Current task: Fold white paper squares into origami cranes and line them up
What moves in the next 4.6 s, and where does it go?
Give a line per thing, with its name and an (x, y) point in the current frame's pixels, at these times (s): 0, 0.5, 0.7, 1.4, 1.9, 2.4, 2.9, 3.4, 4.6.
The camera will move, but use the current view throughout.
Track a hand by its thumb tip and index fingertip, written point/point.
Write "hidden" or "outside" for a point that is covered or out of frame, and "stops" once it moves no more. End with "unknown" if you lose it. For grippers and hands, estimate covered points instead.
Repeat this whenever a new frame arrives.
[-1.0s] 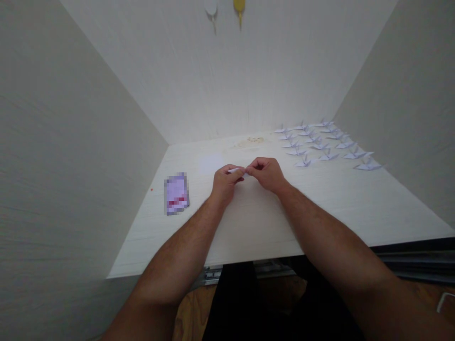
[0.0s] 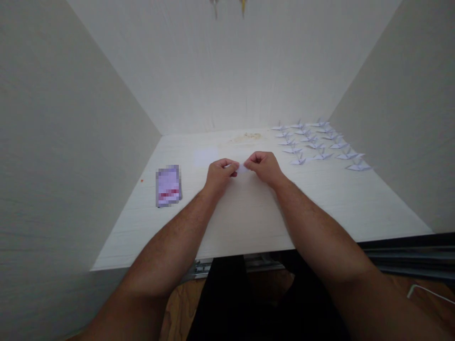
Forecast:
white origami paper crane: (240, 169) (239, 160) (239, 161) (236, 161) (234, 160) (235, 160) (235, 164) stops
right hand: (244, 163)/(247, 166) (243, 157)/(249, 156) (242, 160)/(246, 159) (242, 163)/(240, 161) (241, 163)/(237, 163) (239, 163)/(243, 162) stops

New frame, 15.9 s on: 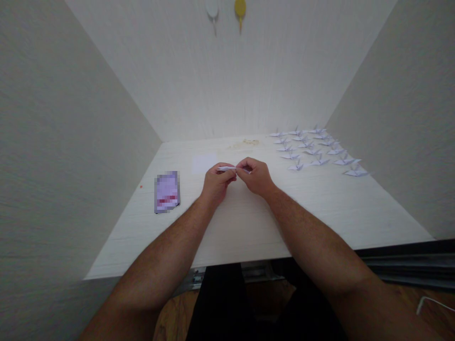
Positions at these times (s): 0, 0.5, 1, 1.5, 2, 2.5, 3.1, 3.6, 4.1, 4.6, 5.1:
left hand: (237, 171)/(233, 169) (237, 171)/(232, 170) (233, 166)/(232, 169) (236, 171)/(233, 171) (233, 170)/(231, 170) (237, 169)/(231, 174) (237, 170)/(230, 175) (240, 175)/(233, 179) (240, 172)/(236, 176) (239, 172)/(236, 176) (238, 171)/(231, 173)

